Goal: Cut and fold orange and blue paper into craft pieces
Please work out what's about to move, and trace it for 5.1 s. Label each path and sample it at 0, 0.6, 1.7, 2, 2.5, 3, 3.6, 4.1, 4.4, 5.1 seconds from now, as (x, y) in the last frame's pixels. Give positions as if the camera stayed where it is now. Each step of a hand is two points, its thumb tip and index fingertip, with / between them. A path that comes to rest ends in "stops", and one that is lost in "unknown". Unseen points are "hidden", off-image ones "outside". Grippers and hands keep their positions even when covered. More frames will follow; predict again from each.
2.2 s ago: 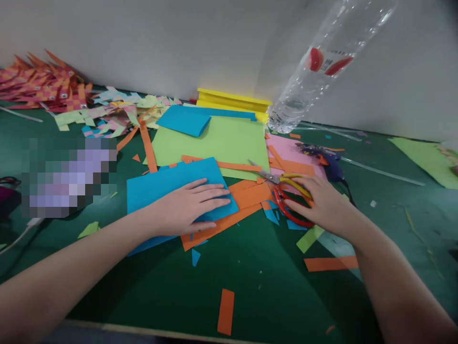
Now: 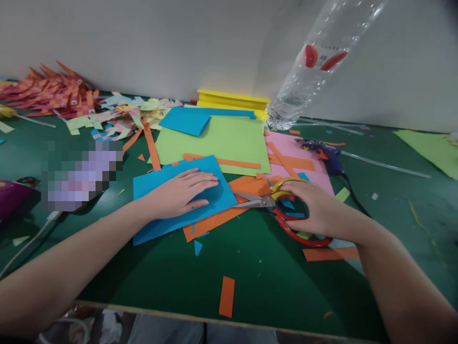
red and yellow scissors: (281, 204) (282, 202) (276, 218) (267, 223) (270, 221) (271, 218) (262, 224) (256, 229) (254, 230) (247, 238)
blue paper sheet: (182, 195) hidden (184, 201) (184, 200) (189, 201) (200, 197) stops
right hand: (285, 220)/(274, 194) (286, 220)/(277, 195) (286, 229)/(271, 208) (278, 235)/(263, 211) (280, 234)/(266, 212) (279, 231)/(267, 208) (274, 237)/(261, 210) (266, 244)/(255, 218) (266, 244)/(255, 218) (258, 253)/(248, 227)

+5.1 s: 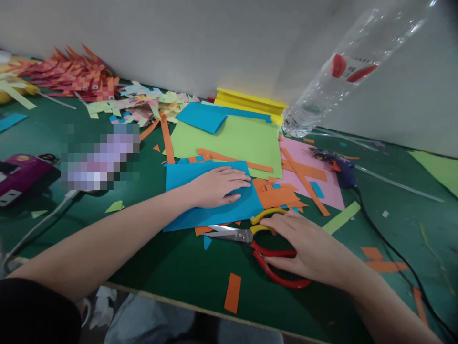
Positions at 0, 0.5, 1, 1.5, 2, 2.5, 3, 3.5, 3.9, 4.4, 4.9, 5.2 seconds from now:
red and yellow scissors: (256, 239) (252, 240) (242, 242) (232, 241) (227, 242) (221, 242) (217, 251) (229, 246) stops
right hand: (267, 255)/(257, 228) (261, 256)/(254, 229) (253, 260)/(247, 230) (241, 261)/(238, 230) (235, 261)/(231, 230) (232, 261)/(227, 230) (227, 270)/(223, 238) (239, 262)/(235, 233) (237, 261)/(234, 232) (239, 263)/(237, 234) stops

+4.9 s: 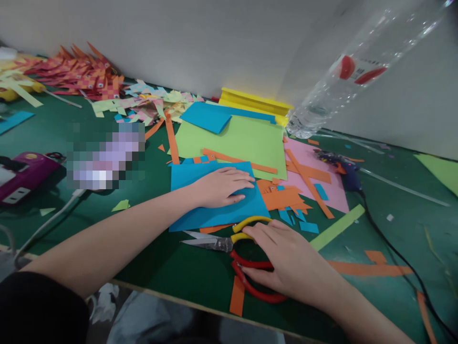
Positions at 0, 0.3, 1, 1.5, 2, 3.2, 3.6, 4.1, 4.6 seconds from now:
red and yellow scissors: (235, 247) (235, 248) (230, 250) (220, 249) (226, 254) (308, 183) stops
blue paper sheet: (217, 195) (217, 195) (217, 196) (217, 195) (217, 195) (216, 195) (217, 197) (218, 197) (233, 195)
left hand: (245, 199)/(254, 188) (245, 199)/(254, 188) (245, 199)/(254, 188) (246, 198)/(254, 188) (245, 199)/(253, 188) (242, 199)/(251, 191) (242, 202)/(251, 193) (242, 202)/(250, 193) (241, 183)/(246, 182)
right hand: (243, 265)/(241, 235) (243, 267)/(241, 237) (236, 267)/(237, 237) (224, 268)/(226, 238) (234, 272)/(230, 240) (264, 224)/(262, 197) (259, 231)/(253, 215) (264, 220)/(254, 216) (265, 217)/(268, 219)

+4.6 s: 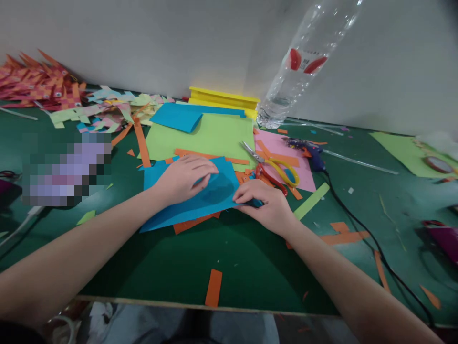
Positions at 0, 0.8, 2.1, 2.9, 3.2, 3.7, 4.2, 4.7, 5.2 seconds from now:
blue paper sheet: (204, 189) (238, 186) (239, 178) (237, 184) (233, 185) (228, 188) (223, 186) (223, 191) (222, 192)
left hand: (210, 177)/(217, 175) (196, 154)/(201, 161) (217, 192)/(227, 185) (217, 193)/(221, 192) (217, 192)/(221, 193) (216, 193)/(220, 193) (216, 192)/(216, 191) (217, 189)/(225, 184) (217, 188)/(226, 176)
right hand: (235, 205)/(237, 207) (277, 163)/(271, 171) (279, 165)/(279, 157) (267, 172)/(265, 166) (261, 180)/(255, 175) (245, 201)/(236, 195) (239, 211)/(232, 206) (241, 216)/(232, 214) (236, 228)/(229, 219)

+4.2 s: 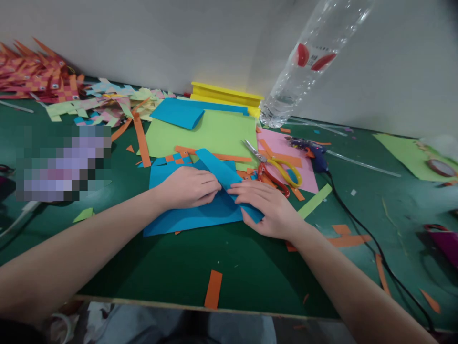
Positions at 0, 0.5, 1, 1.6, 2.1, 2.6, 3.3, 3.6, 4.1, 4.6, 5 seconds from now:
left hand: (217, 191)/(218, 190) (218, 188)/(226, 184) (218, 188)/(227, 175) stops
right hand: (241, 212)/(233, 206) (242, 217)/(234, 215) (237, 229)/(230, 219) (244, 196)/(242, 184) (237, 202)/(240, 184) stops

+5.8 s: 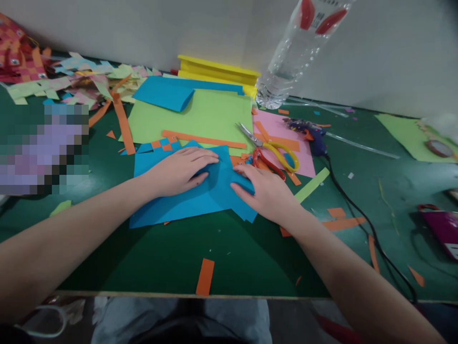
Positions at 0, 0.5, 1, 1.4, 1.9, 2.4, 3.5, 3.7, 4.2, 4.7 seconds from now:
blue paper sheet: (222, 179) (222, 179) (222, 178) (222, 178) (222, 178) (222, 178) (222, 178) (222, 177) (224, 175) (230, 139)
right hand: (233, 185)/(233, 172) (232, 185)/(233, 172) (233, 186)/(233, 171) (233, 186)/(233, 170) (232, 186)/(233, 171) (232, 187)/(233, 170) (232, 186)/(232, 171) (232, 186)/(232, 172) (237, 180)/(236, 166) (248, 163)/(247, 148)

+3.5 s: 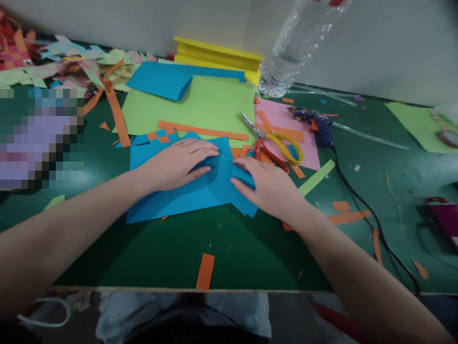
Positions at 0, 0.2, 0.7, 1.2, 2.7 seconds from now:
blue paper sheet: (223, 171) (222, 171) (224, 167) (230, 129) (268, 99)
blue paper sheet: (177, 192) (177, 192) (177, 192) (177, 192) (177, 176)
left hand: (210, 170)/(218, 156) (210, 169)/(219, 156) (206, 161)/(219, 144) (200, 150)/(205, 147) (222, 169)/(198, 181)
right hand: (233, 180)/(233, 163) (233, 179)/(233, 164) (239, 173)/(237, 158) (250, 154)/(249, 138) (230, 178)/(229, 166)

